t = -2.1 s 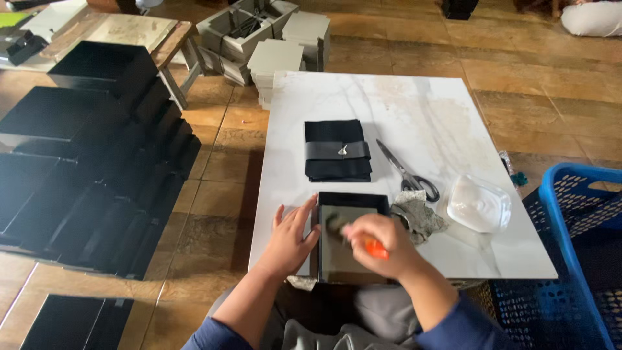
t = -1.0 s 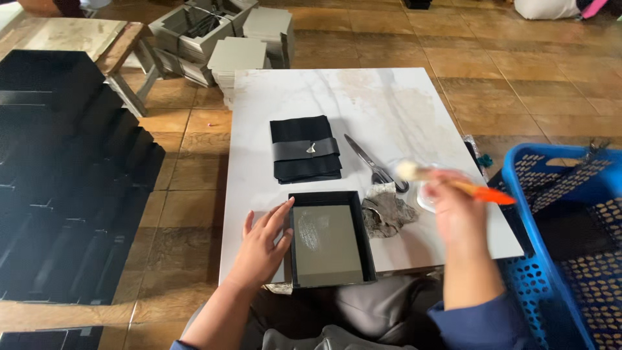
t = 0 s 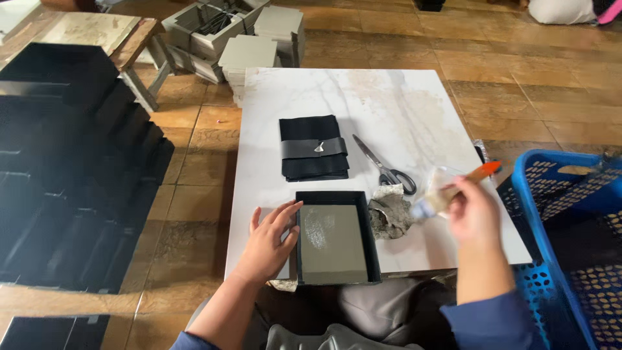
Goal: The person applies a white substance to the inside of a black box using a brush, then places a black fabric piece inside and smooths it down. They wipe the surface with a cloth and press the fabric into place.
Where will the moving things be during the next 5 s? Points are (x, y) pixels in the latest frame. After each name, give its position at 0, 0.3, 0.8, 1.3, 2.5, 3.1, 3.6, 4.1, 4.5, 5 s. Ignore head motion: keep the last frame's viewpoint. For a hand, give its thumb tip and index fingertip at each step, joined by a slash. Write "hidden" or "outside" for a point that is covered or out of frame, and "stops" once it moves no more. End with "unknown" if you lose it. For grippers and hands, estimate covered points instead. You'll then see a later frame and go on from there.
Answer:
orange-handled paintbrush: (455, 190) (360, 235) (352, 218) (335, 237) (491, 178) (478, 188) (376, 236) (356, 234) (341, 226) (337, 230)
right hand: (456, 177)/(458, 181) (345, 235)/(340, 225) (335, 223)/(333, 219) (321, 239)/(320, 237) (485, 161)/(477, 183) (482, 170)/(478, 183) (358, 238)/(360, 243) (338, 227)/(340, 233) (327, 229)/(335, 244) (320, 233)/(320, 239)

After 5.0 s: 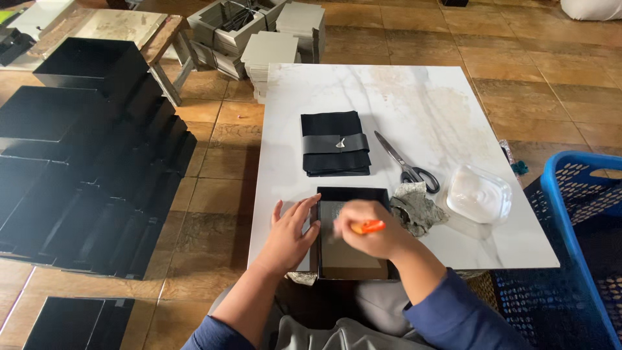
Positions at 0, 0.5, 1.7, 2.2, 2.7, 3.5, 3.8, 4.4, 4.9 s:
orange-handled paintbrush: (360, 227) (402, 214) (362, 227) (371, 255) (348, 230) (348, 228) (368, 228) (360, 222) (395, 224)
right hand: (342, 229)/(342, 236) (388, 209)/(382, 216) (345, 227)/(348, 227) (355, 261)/(355, 256) (341, 237)/(339, 226) (340, 232)/(339, 223) (364, 230)/(365, 220) (355, 219)/(369, 219) (385, 223)/(394, 243)

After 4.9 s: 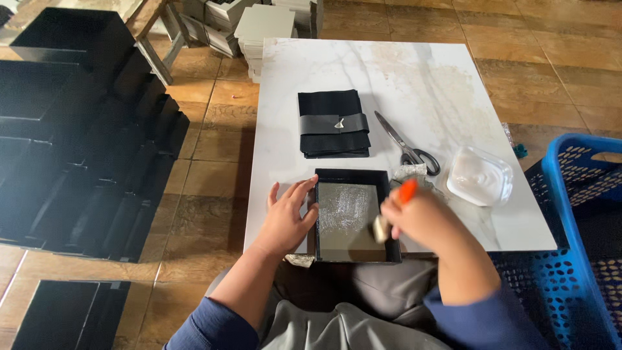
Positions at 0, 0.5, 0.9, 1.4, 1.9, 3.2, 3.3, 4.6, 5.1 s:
orange-handled paintbrush: (397, 206) (369, 230) (351, 205) (381, 219) (359, 217) (362, 215) (363, 215) (348, 218) (348, 216)
right hand: (386, 205)/(395, 226) (358, 232)/(355, 227) (339, 205)/(338, 201) (371, 226)/(361, 219) (352, 224)/(346, 214) (355, 213)/(352, 204) (358, 213)/(355, 203) (344, 221)/(338, 210) (345, 219)/(339, 209)

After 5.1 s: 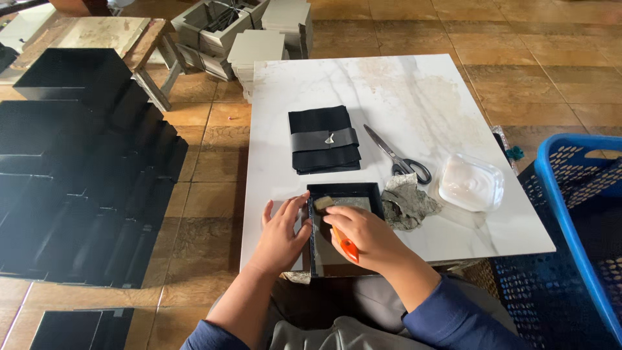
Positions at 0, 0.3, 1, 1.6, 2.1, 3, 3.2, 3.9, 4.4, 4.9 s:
orange-handled paintbrush: (338, 230) (347, 226) (396, 231) (360, 220) (350, 261) (403, 226) (455, 216) (410, 234) (345, 244) (341, 244)
shallow black box with gray bottom: (348, 229) (348, 229) (348, 229) (348, 229) (348, 229) (348, 229) (348, 229) (329, 226) (341, 225) (341, 225)
left hand: (309, 224)/(309, 195) (309, 223)/(309, 195) (308, 222)/(308, 195) (308, 223)/(308, 195) (309, 223)/(308, 195) (307, 221)/(308, 196) (312, 201)/(323, 173) (282, 238)/(276, 226) (292, 224)/(297, 218) (293, 224)/(297, 218)
right hand: (336, 234)/(329, 224) (348, 233)/(346, 227) (384, 233)/(383, 243) (352, 220)/(349, 214) (332, 265)/(330, 263) (392, 227)/(385, 231) (454, 205)/(438, 215) (414, 232)/(397, 229) (336, 252)/(330, 243) (335, 250)/(326, 243)

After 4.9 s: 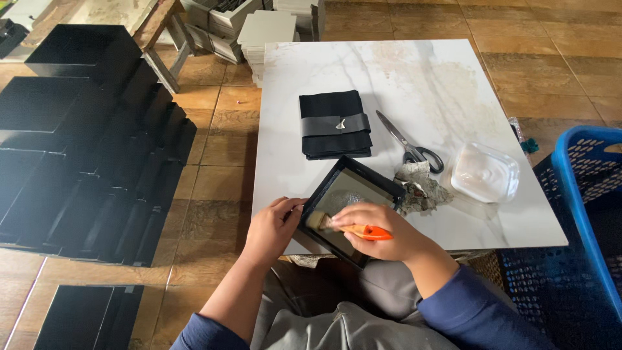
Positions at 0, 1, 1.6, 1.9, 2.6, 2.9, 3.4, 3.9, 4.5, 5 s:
orange-handled paintbrush: (350, 228) (362, 223) (363, 205) (358, 202) (392, 225) (386, 231) (376, 220) (368, 224) (379, 226) (379, 239)
shallow black box with gray bottom: (350, 211) (350, 211) (350, 211) (349, 211) (359, 218) (369, 222) stops
left hand: (302, 208)/(306, 203) (302, 207)/(306, 202) (303, 208)/(306, 202) (303, 211)/(307, 202) (322, 238)/(324, 208) (335, 253)/(332, 222) (334, 189)/(335, 169) (333, 190)/(335, 172) stops
right hand: (344, 234)/(335, 228) (352, 228)/(345, 226) (356, 216)/(351, 209) (349, 206)/(350, 200) (385, 228)/(381, 222) (376, 233)/(372, 225) (368, 224)/(366, 212) (362, 229)/(359, 217) (370, 232)/(368, 222) (371, 247)/(365, 240)

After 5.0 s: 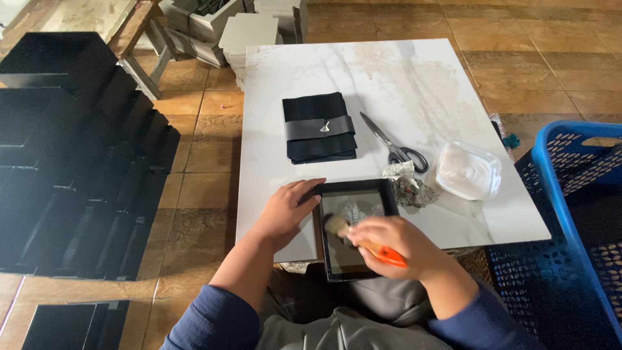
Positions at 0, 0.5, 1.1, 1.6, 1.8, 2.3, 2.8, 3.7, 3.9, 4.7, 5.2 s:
orange-handled paintbrush: (366, 244) (349, 223) (356, 225) (354, 222) (352, 223) (344, 222) (334, 208) (366, 236) (393, 231) (389, 222) (376, 218)
shallow black box with gray bottom: (360, 229) (359, 230) (349, 230) (343, 233) (353, 230) (360, 224) (362, 219) (349, 216) stops
left hand: (322, 197)/(324, 180) (320, 196)/(323, 180) (313, 195)/(313, 187) (306, 192)/(299, 199) (309, 199)/(312, 198) (316, 208)/(316, 200) (314, 210)/(318, 192) (306, 194)/(312, 176) stops
right hand: (359, 253)/(353, 246) (342, 231)/(341, 222) (349, 232)/(345, 220) (346, 218)/(350, 211) (342, 228)/(343, 210) (333, 223)/(344, 216) (325, 205)/(341, 209) (360, 242)/(353, 228) (386, 233)/(382, 216) (381, 223)/(382, 208) (369, 218)/(366, 202)

